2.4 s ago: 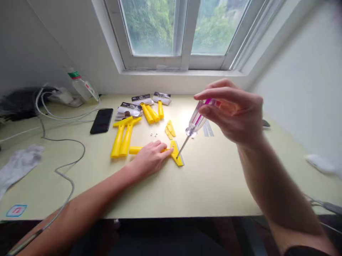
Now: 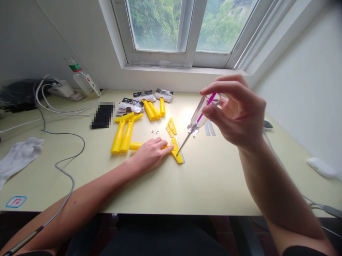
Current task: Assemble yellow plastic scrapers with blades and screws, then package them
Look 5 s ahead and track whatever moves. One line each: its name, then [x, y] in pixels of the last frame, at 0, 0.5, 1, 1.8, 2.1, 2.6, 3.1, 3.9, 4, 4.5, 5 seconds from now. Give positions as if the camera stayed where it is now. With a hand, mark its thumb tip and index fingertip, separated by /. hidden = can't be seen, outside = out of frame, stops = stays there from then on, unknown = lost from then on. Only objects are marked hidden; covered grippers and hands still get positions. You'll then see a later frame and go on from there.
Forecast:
clear and purple screwdriver: [194, 126] [194, 125] [193, 125] [204, 121] [184, 135] [195, 129] [237, 132] [192, 138] [192, 138] [194, 136] [195, 127]
metal scraper blade: [181, 150] [181, 150] [181, 150] [179, 146] [179, 145] [190, 136] [208, 128] [206, 123] stops
yellow plastic clamp plate: hidden hidden hidden hidden hidden hidden hidden hidden hidden [176, 145] [181, 134]
left hand: [164, 152]/[173, 147] [164, 151]/[173, 147] [164, 151]/[173, 147] [162, 148]/[170, 144] [160, 146]/[169, 142] [161, 148]/[170, 144] [163, 150]/[172, 145] [160, 147]/[173, 142] stops
right hand: [204, 107]/[201, 93] [210, 105]/[202, 89] [205, 107]/[199, 92] [191, 136]/[189, 122] [185, 160]/[167, 131] [193, 149]/[179, 120] [207, 137]/[199, 114] [172, 140]/[170, 133] [172, 138]/[171, 132] [176, 137]/[172, 132] [178, 125]/[180, 122]

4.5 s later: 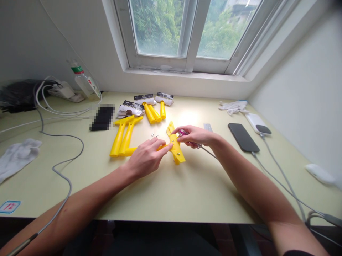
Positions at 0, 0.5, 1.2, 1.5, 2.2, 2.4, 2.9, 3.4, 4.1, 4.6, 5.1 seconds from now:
clear and purple screwdriver: [195, 142] [195, 132] [197, 120] [192, 118] [173, 130] [178, 128] [203, 145] [188, 128] [187, 142] [213, 134] [192, 132]
yellow scraper body: [162, 148] [162, 149] [163, 150] [165, 150] [167, 155] [164, 151] [151, 136] [151, 136] [155, 140] [155, 141] [162, 147]
yellow plastic clamp plate: [177, 150] [182, 138] [175, 135] stops
small metal screw: [179, 155] [178, 154] [179, 158] [180, 157] [174, 152] [172, 150] [168, 145] [168, 143] [172, 146] [194, 141] hidden
left hand: [162, 151]/[173, 146] [162, 151]/[172, 146] [161, 153]/[173, 148] [161, 153]/[173, 149] [166, 160]/[177, 154] [162, 154]/[173, 150] [154, 141]/[162, 137] [154, 141]/[163, 136] [156, 143]/[165, 138] [156, 144]/[164, 139] [161, 151]/[171, 145]
right hand: [177, 141]/[173, 137] [179, 129]/[181, 126] [191, 125]/[189, 123] [189, 122]/[189, 122] [159, 133]/[158, 134] [170, 132]/[168, 132] [172, 161]/[179, 152] [174, 129]/[176, 131] [173, 145]/[181, 147] [197, 137]/[201, 136] [183, 139]/[185, 137]

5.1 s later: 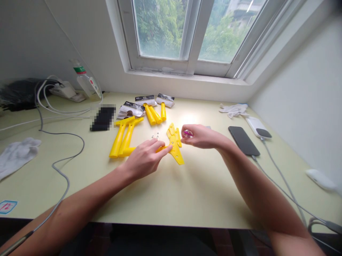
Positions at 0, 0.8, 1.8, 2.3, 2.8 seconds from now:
clear and purple screwdriver: [192, 134] [187, 139] [186, 150] [190, 140] [203, 130]
yellow scraper body: [162, 149] [162, 152] [164, 158] [164, 157] [162, 148]
left hand: [161, 153]/[171, 148] [161, 154]/[173, 149] [164, 162]/[171, 158] [163, 161]/[172, 156] [162, 154]/[172, 143]
right hand: [183, 141]/[185, 139] [175, 144]/[174, 145] [176, 154]/[177, 152] [189, 146]/[188, 143] [198, 136]/[201, 134]

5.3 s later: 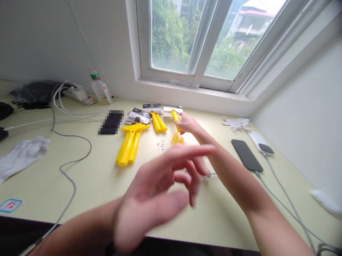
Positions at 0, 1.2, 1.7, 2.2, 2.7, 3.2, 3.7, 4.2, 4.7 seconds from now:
clear and purple screwdriver: [207, 174] [207, 174] [207, 174] [207, 174] [207, 174] [207, 174] [207, 174] [233, 152] [214, 133]
yellow scraper with blade: [176, 120] [176, 140] [185, 142] [208, 125] [222, 118] [194, 136] [172, 150] [168, 164] [172, 165]
printed cardboard scraper sleeve: [173, 110] [172, 142] [180, 149] [183, 159] [140, 113] stops
left hand: [186, 188]/[193, 148] [178, 149]/[177, 157] [183, 158]/[187, 153] [184, 171]/[194, 159] [146, 110]/[143, 116] unknown
right hand: [176, 122]/[178, 117] [194, 133]/[192, 119] [195, 133]/[200, 112] [227, 114]/[248, 93] [244, 104]/[265, 92] [204, 119]/[215, 107] [196, 165]/[194, 151] [232, 136]/[233, 126] [224, 117]/[232, 112]

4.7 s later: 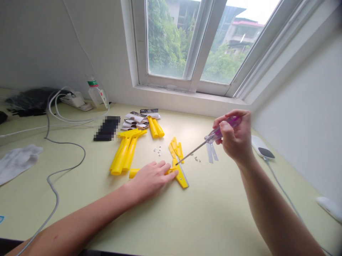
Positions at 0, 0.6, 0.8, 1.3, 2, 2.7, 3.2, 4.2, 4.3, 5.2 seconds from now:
clear and purple screwdriver: [210, 139] [207, 138] [207, 139] [206, 140] [192, 134] [199, 139] [196, 136] [195, 136] [194, 136] hidden
right hand: [219, 122]/[227, 118] [215, 122]/[224, 118] [215, 124]/[223, 119] [214, 124]/[223, 120] [196, 123]/[194, 108] [202, 118]/[207, 124] [203, 122]/[197, 121] [202, 120]/[202, 122] [201, 126]/[194, 123] unknown

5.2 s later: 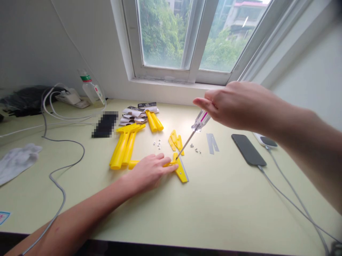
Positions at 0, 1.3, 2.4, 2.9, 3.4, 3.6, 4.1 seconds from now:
clear and purple screwdriver: hidden [195, 131] [206, 143] [208, 139] [209, 153] [203, 157] [209, 153]

